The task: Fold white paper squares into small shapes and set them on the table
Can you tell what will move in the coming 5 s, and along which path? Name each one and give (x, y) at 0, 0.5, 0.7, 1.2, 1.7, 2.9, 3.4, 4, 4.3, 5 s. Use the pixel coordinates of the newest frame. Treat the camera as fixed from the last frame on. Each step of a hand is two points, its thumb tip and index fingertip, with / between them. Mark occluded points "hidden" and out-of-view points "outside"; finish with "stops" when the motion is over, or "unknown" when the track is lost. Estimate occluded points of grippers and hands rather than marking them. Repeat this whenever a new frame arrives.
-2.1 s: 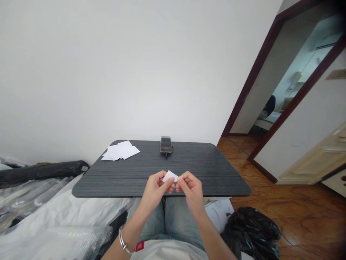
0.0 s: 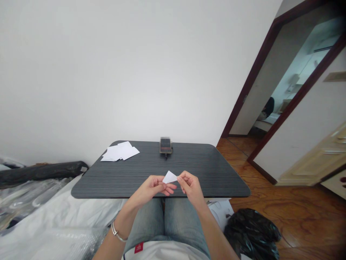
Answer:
folded white paper: (170, 178) (170, 177) (170, 175) (175, 174) (176, 175) (175, 181) (172, 185) stops
left hand: (171, 186)/(176, 186) (170, 179)/(171, 182) (169, 177)/(171, 177) (169, 177)/(175, 173) (168, 180)/(177, 174) (169, 177)/(173, 175) (174, 183)/(173, 175) (173, 180)/(172, 178) (174, 182)/(170, 188) (174, 183)/(170, 189)
right hand: (177, 176)/(179, 184) (176, 178)/(175, 180) (177, 176)/(176, 175) (178, 174)/(177, 171) (178, 175)/(176, 174) (178, 178)/(180, 178) (172, 180)/(174, 180) stops

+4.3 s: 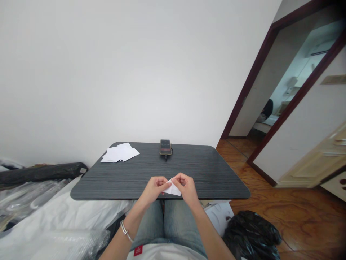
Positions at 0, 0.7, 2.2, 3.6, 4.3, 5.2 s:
folded white paper: (173, 188) (172, 187) (170, 178) stops
left hand: (173, 183)/(169, 189) (173, 185)/(169, 191) (169, 185)/(169, 177) (169, 185)/(170, 176) (169, 183)/(171, 180) (169, 183)/(170, 185)
right hand: (172, 179)/(173, 183) (172, 179)/(174, 183) (175, 178)/(176, 175) (174, 180)/(173, 182) (172, 183)/(170, 182) (173, 184)/(174, 186)

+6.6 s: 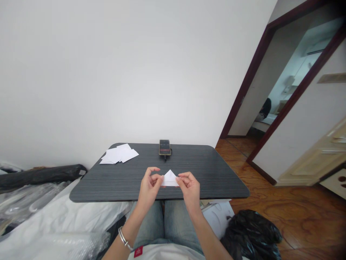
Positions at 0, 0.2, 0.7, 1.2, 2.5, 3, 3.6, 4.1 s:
left hand: (165, 177)/(160, 172) (171, 180)/(164, 172) (171, 181)/(165, 172) (166, 179)/(165, 169) (165, 177)/(166, 185) (167, 180)/(166, 183) (166, 179)/(166, 182) (159, 174)/(164, 173)
right hand: (177, 177)/(180, 177) (176, 178)/(179, 177) (172, 180)/(173, 184) (175, 178)/(175, 184) (174, 177)/(174, 184) (175, 179)/(177, 180) (172, 180)/(173, 182) (175, 179)/(174, 178)

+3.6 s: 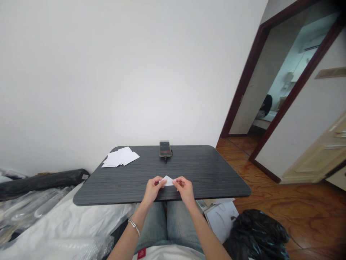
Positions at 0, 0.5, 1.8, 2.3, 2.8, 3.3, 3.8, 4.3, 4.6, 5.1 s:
left hand: (166, 180)/(167, 183) (160, 175)/(165, 174) (164, 179)/(162, 171) (164, 180)/(163, 171) (167, 183)/(166, 173) (166, 181)/(165, 173) (168, 187)/(168, 182) (169, 186)/(169, 186) (169, 186)/(167, 184) (168, 182)/(167, 179)
right hand: (173, 181)/(174, 183) (176, 180)/(175, 179) (171, 187)/(172, 185) (173, 182)/(174, 182) (178, 178)/(179, 176) (176, 178)/(176, 183) (179, 177)/(179, 183) (177, 178)/(178, 184) stops

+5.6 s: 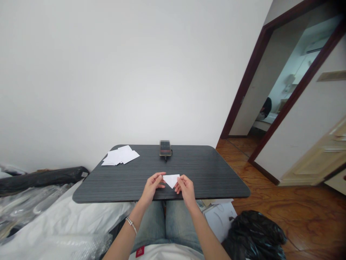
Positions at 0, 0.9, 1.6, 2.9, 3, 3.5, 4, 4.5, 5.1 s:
left hand: (162, 176)/(166, 173) (165, 181)/(167, 180) (163, 177)/(165, 178) (166, 182)/(167, 185) stops
right hand: (177, 177)/(178, 182) (175, 180)/(174, 180) (175, 183)/(174, 185) (171, 184)/(170, 183) stops

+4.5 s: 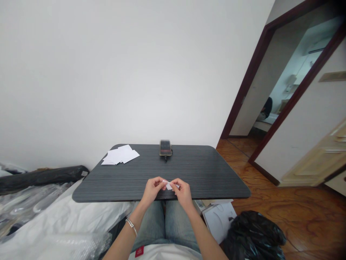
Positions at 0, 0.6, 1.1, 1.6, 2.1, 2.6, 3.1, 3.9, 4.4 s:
left hand: (167, 182)/(168, 184) (166, 182)/(168, 183) (167, 184)/(166, 185) (165, 182)/(169, 183) (166, 181)/(166, 183) (162, 177)/(164, 180) (162, 177)/(165, 181) (166, 181)/(165, 183) (167, 183)/(166, 176)
right hand: (171, 183)/(170, 186) (172, 182)/(171, 184) (170, 184)/(170, 187) (172, 183)/(172, 187) (171, 183)/(170, 186) (173, 182)/(171, 186) (175, 179)/(174, 185) (178, 177)/(171, 178) (172, 182)/(173, 178)

